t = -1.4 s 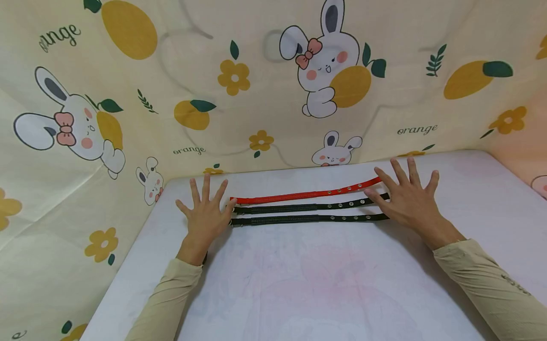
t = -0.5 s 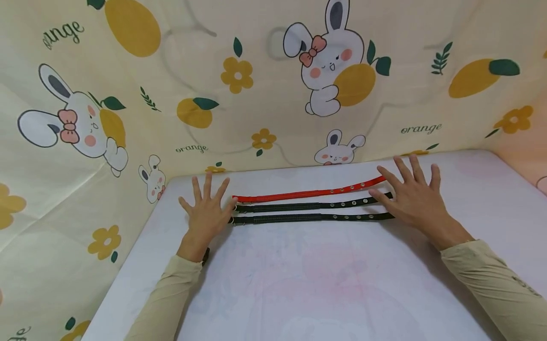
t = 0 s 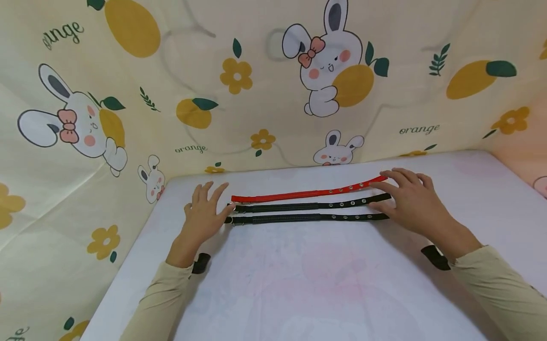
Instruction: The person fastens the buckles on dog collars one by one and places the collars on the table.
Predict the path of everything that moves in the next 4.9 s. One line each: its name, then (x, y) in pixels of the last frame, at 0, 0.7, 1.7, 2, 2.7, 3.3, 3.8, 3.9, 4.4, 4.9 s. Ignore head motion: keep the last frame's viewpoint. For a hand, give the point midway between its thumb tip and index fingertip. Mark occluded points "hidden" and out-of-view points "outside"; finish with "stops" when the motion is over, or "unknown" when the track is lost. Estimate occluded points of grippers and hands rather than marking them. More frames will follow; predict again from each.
dark green dog collar: (310, 217) (310, 217) (309, 218) (307, 218) (307, 222) (309, 227) (305, 224) (304, 225) (305, 228) (307, 233)
left hand: (235, 196) (236, 222) (236, 209) (238, 200) (252, 182) (275, 181) (288, 188) (290, 188) (297, 194) (301, 197)
right hand: (376, 197) (394, 217) (388, 202) (383, 194) (358, 172) (335, 176) (323, 185) (322, 186) (312, 196) (307, 201)

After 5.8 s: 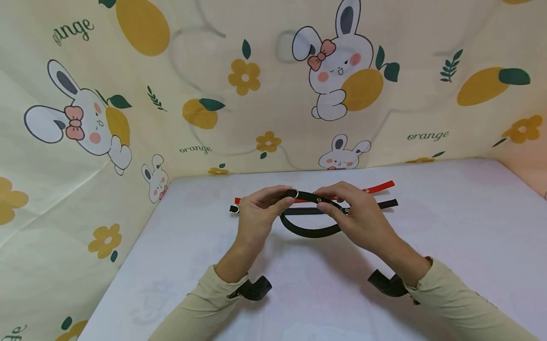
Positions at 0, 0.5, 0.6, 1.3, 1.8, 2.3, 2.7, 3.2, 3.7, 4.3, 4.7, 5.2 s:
dark green dog collar: (310, 233) (312, 235) (312, 233) (310, 233) (313, 243) (310, 246) (306, 238) (311, 242) (312, 244) (313, 242) (312, 244) (310, 246)
left hand: (298, 194) (304, 199) (302, 198) (303, 199) (306, 202) (303, 202) (298, 201) (304, 202) stops
right hand: (321, 201) (318, 204) (318, 204) (319, 204) (317, 202) (318, 206) (317, 208) (317, 199) (314, 201) (314, 202) (313, 204) (310, 207)

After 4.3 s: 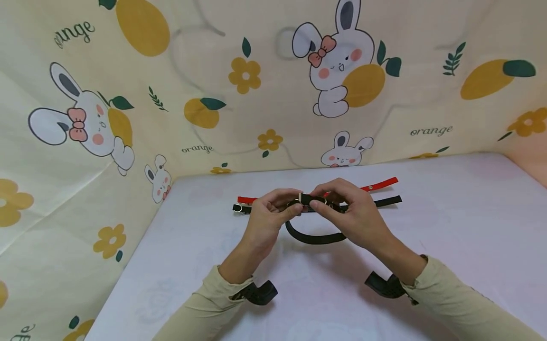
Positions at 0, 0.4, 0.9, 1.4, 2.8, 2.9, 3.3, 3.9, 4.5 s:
left hand: (307, 199) (307, 197) (305, 197) (297, 190) stops

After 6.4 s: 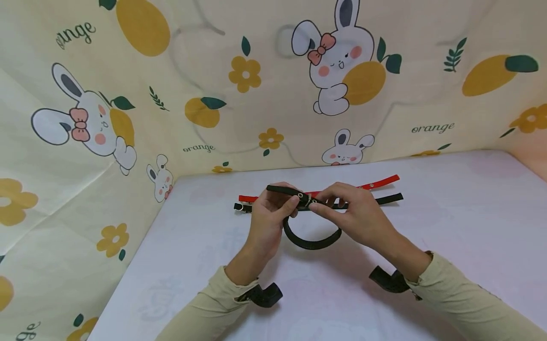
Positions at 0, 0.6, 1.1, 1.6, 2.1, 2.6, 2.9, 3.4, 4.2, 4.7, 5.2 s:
dark green dog collar: (311, 245) (309, 238) (308, 238) (313, 241) (313, 242) (313, 241) (313, 242) (308, 235) (305, 231) (304, 227) (305, 226)
left hand: (300, 192) (301, 192) (300, 189) (307, 194) (307, 194) (306, 193) (307, 194) (301, 189) (286, 181) (284, 181) (282, 179)
right hand: (316, 206) (316, 206) (318, 200) (325, 191) stops

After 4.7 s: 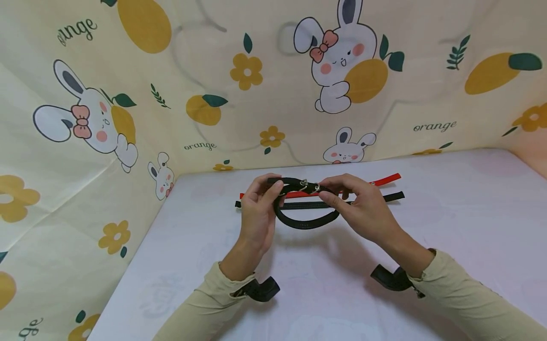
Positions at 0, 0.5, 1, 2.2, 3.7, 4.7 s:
dark green dog collar: (306, 225) (306, 224) (308, 227) (309, 226) (308, 224) (315, 238)
left hand: (286, 180) (284, 177) (289, 181) (300, 186) (301, 188) (311, 196)

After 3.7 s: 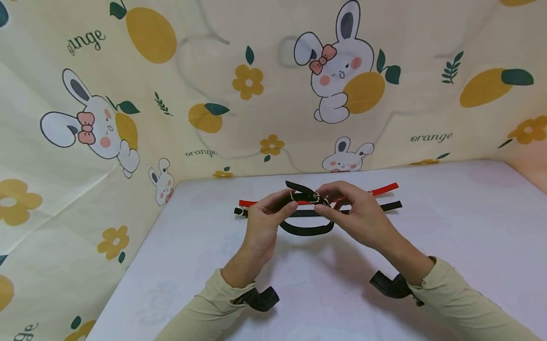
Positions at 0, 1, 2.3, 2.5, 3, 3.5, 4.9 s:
dark green dog collar: (306, 231) (312, 245) (314, 249) (314, 249) (313, 241) (315, 243) (313, 238)
left hand: (299, 195) (310, 203) (311, 205) (312, 206) (313, 206) (313, 206) (310, 202)

